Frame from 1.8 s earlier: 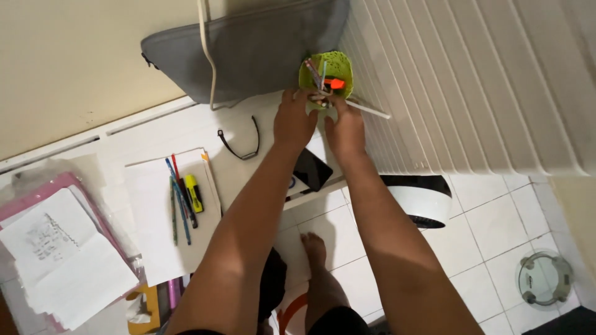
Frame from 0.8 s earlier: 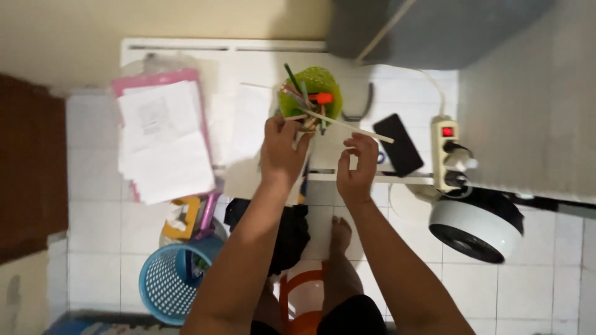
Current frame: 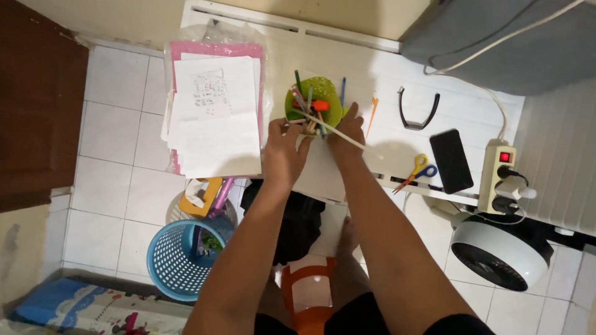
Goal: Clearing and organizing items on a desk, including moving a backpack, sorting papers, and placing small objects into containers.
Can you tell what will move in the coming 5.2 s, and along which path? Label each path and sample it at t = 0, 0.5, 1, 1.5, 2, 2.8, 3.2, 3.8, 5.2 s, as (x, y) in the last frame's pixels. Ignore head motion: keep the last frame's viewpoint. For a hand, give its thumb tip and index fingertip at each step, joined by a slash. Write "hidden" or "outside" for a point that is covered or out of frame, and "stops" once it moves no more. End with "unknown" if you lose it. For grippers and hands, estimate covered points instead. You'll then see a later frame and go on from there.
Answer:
green pen holder: (313, 103) (318, 105) (315, 107) (319, 109) (287, 115) (262, 127) (241, 132) (230, 136) (181, 256)
bunch of pens with yellow highlighter: (344, 122) (344, 117) (344, 111) (377, 119) (295, 115) (246, 133) (223, 140) (211, 157) (166, 279)
pair of blue pens: (343, 91) (343, 91) (343, 91) (343, 91) (343, 91) (330, 76) (289, 91) (195, 137) (162, 273)
left hand: (308, 135)/(301, 130) (313, 136)/(307, 128) (312, 139)/(305, 132) (310, 141)/(304, 132) (292, 149)/(285, 144) (245, 165)/(237, 159) (226, 171)/(214, 168) (218, 181)/(208, 175) (181, 282)/(175, 282)
right hand: (333, 136)/(357, 106) (340, 127)/(344, 123) (335, 128)/(338, 135) (371, 137)/(382, 135) (298, 119)/(305, 123) (330, 101)/(331, 100) (305, 103)/(308, 100) (195, 162)/(182, 151) (159, 279)/(151, 277)

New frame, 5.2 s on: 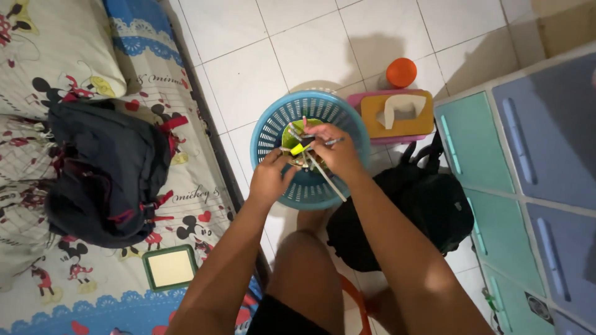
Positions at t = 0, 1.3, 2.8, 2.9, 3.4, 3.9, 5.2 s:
pair of blue pens: (328, 142) hidden (367, 227) (367, 227) (367, 227) (367, 227) hidden
yellow and blue scissors: outside outside outside outside outside outside (313, 140)
left hand: (297, 167)/(292, 159) (361, 155)/(358, 126) outside outside outside outside (307, 164)/(310, 159)
right hand: (310, 142)/(307, 129) (364, 157)/(371, 129) outside outside outside outside (312, 158)/(316, 150)

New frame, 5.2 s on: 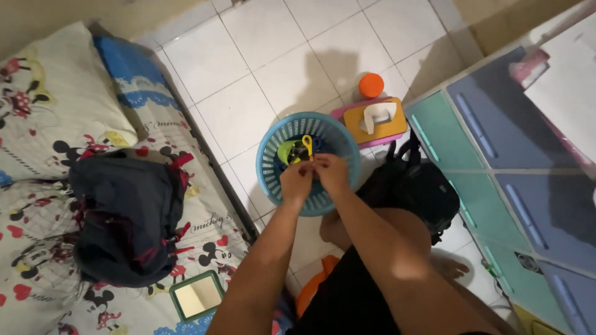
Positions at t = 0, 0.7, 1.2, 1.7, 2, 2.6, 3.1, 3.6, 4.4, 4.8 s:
pink folder with papers in plastic: (566, 84) (566, 84) (566, 84) (566, 84) (566, 84) outside outside outside outside outside
left hand: (309, 169)/(311, 164) (316, 155)/(301, 145) (487, 148)/(468, 116) outside outside/(580, 171) (571, 155)/(530, 130) (567, 161)/(521, 128) outside/(591, 196) outside outside
right hand: (312, 163)/(314, 156) (320, 156)/(325, 141) (510, 147)/(540, 119) outside outside outside outside outside outside outside

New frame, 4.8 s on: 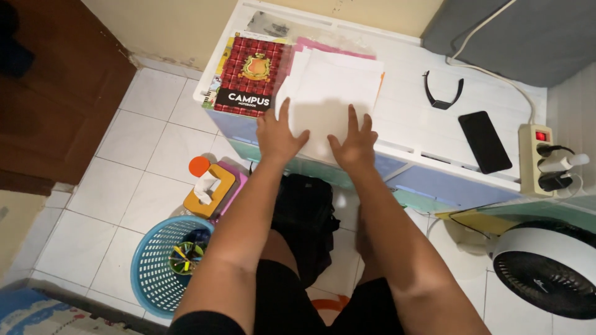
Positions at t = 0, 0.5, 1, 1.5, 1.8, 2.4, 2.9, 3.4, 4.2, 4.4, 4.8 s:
stack of white paper: (337, 104) (337, 104) (337, 104) (337, 104) (337, 104) (337, 104) (337, 104) (337, 104) (357, 111) (315, 125) (176, 197)
pink folder with papers in plastic: (312, 51) (312, 51) (312, 51) (312, 51) (312, 51) (312, 51) (312, 51) (312, 51) (326, 47) (269, 54) (92, 136)
red plaid Campus notebook: (250, 76) (250, 76) (250, 76) (260, 78) (264, 81) (247, 78) (299, 37) (335, 101) (313, 109) (273, 118) (149, 190)
left hand: (306, 133)/(286, 100) (310, 115)/(288, 89) (259, 93)/(237, 84) (270, 97)/(234, 90) (270, 99)/(231, 92) (234, 97)/(224, 95) (274, 66)/(266, 56) (321, 116)/(295, 103) (300, 137)/(289, 119) (257, 157)/(243, 139) (128, 250)/(105, 239)
right hand: (332, 136)/(353, 108) (339, 137)/(353, 110) (337, 131)/(349, 111) (338, 131)/(351, 112) (339, 132)/(351, 113) (338, 131)/(349, 112) (335, 131)/(347, 112) (375, 120)/(393, 105) (351, 124)/(378, 107) (309, 136)/(336, 111) (185, 214)/(196, 167)

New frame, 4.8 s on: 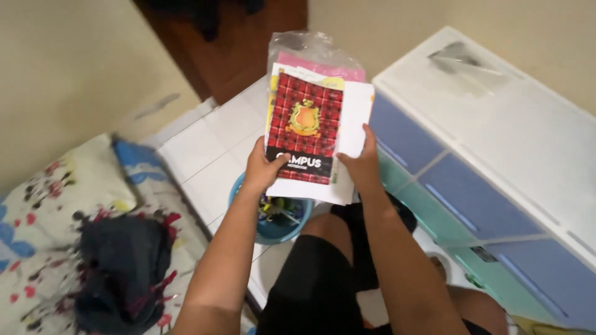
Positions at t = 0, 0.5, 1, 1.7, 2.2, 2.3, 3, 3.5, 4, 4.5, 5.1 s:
stack of white paper: (351, 135) (285, 182) (285, 198) (292, 191) stops
pink folder with papers in plastic: (319, 65) (259, 136) (268, 164) (259, 167) stops
red plaid Campus notebook: (304, 128) (253, 183) (262, 196) stops
black smartwatch: outside outside outside outside outside outside outside (491, 129) (286, 115) (237, 165) (234, 186)
black smartphone: outside outside outside outside outside outside outside (560, 159) (324, 127) (261, 167) (253, 191)
left hand: (288, 155)/(276, 140) (241, 201)/(229, 190) (260, 195)/(233, 173) (426, 159)/(421, 119) (576, 219)/outside (586, 220)/outside outside (484, 139)/(485, 130) (287, 125)/(284, 117) (241, 173)/(237, 166) (247, 201)/(241, 189)
right hand: (338, 155)/(367, 125) (272, 194)/(293, 160) (272, 199)/(290, 168) (445, 161)/(487, 135) outside outside outside (543, 179)/(580, 165) (326, 152)/(339, 124) (263, 183)/(272, 163) (260, 206)/(256, 185)

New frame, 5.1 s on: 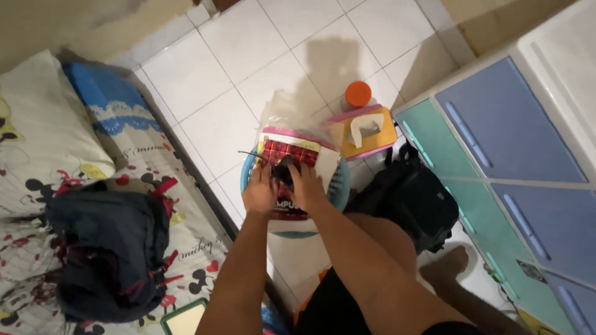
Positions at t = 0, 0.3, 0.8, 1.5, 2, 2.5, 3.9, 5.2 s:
black smartwatch: (260, 160) (267, 160) hidden hidden hidden hidden hidden outside
black smartphone: (286, 171) (287, 176) (313, 196) stops
left hand: (275, 180)/(269, 164) (281, 181)/(273, 162) (351, 144)/(348, 119) outside outside outside outside outside
right hand: (293, 193)/(290, 164) (291, 194)/(286, 161) (378, 147)/(389, 116) outside outside outside outside outside

